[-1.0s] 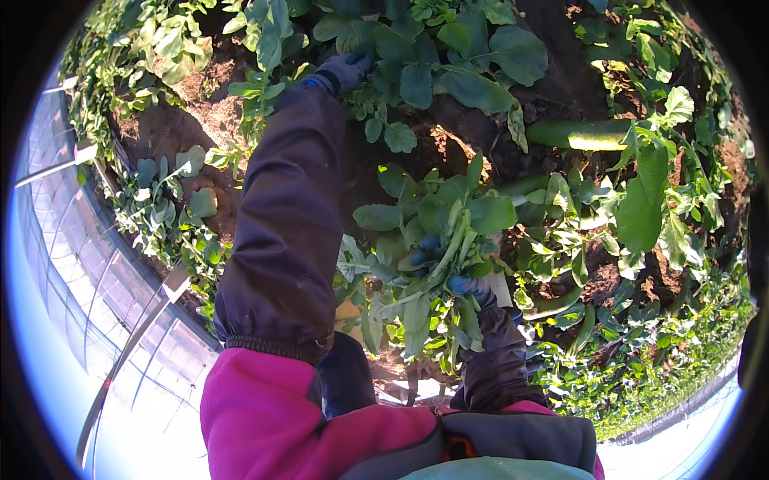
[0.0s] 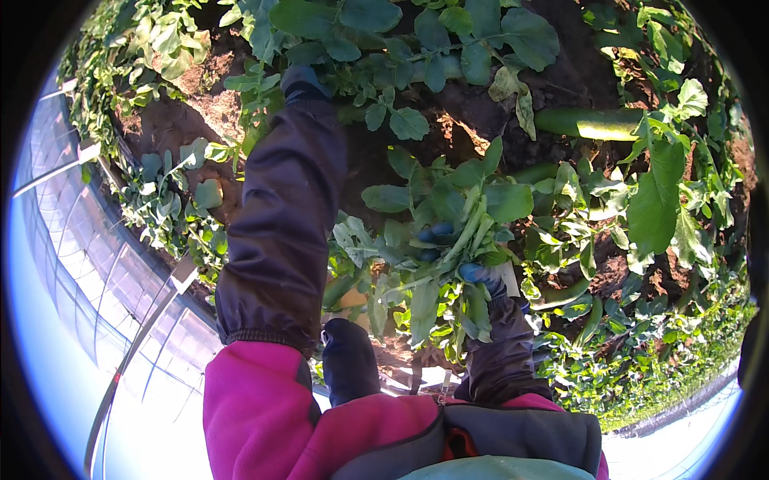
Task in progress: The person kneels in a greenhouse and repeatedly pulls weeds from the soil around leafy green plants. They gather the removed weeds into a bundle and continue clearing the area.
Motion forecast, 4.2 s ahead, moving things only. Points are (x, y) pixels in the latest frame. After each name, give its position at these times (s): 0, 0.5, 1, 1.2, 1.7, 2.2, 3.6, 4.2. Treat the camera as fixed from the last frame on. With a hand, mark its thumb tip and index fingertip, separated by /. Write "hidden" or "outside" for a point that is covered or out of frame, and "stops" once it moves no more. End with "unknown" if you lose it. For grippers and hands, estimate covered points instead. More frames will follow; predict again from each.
bundle of green radish leaves: (447, 240) (457, 246) (456, 246) (458, 243) (457, 240) (454, 230) (434, 277) (367, 334)
green radish leaf with long stalk: hidden hidden (469, 45) (467, 77) (266, 74) (476, 177) hidden hidden
left hand: (321, 60)/(321, 59) (409, 254)/(411, 241) (400, 99)/(394, 68) (390, 112)/(394, 102) (313, 85)/(317, 80) (410, 235)/(415, 227) (408, 290)/(387, 240) (364, 372)/(330, 298)
right hand: (470, 272)/(439, 220) (483, 277)/(462, 220) (475, 275)/(459, 227) (478, 273)/(464, 227) (476, 265)/(460, 229) (478, 276)/(463, 235) (462, 283)/(446, 260) (370, 374)/(367, 334)

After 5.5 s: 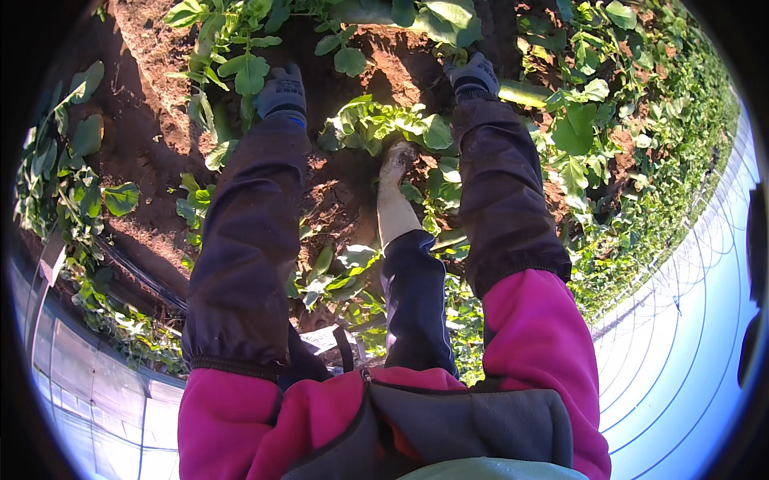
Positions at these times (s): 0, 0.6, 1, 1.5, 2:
wilted yellowish leaf: (452, 56) (351, 129) (306, 194) (297, 228) (223, 286)
left hand: (289, 92)/(290, 76) (326, 160)/(328, 141) (311, 228)/(308, 210) (306, 253)/(298, 235) (200, 312)/(188, 293)
right hand: (451, 59)/(473, 57) (356, 160)/(365, 154) (351, 172)/(358, 167) (348, 164)/(353, 156) (309, 248)/(300, 239)

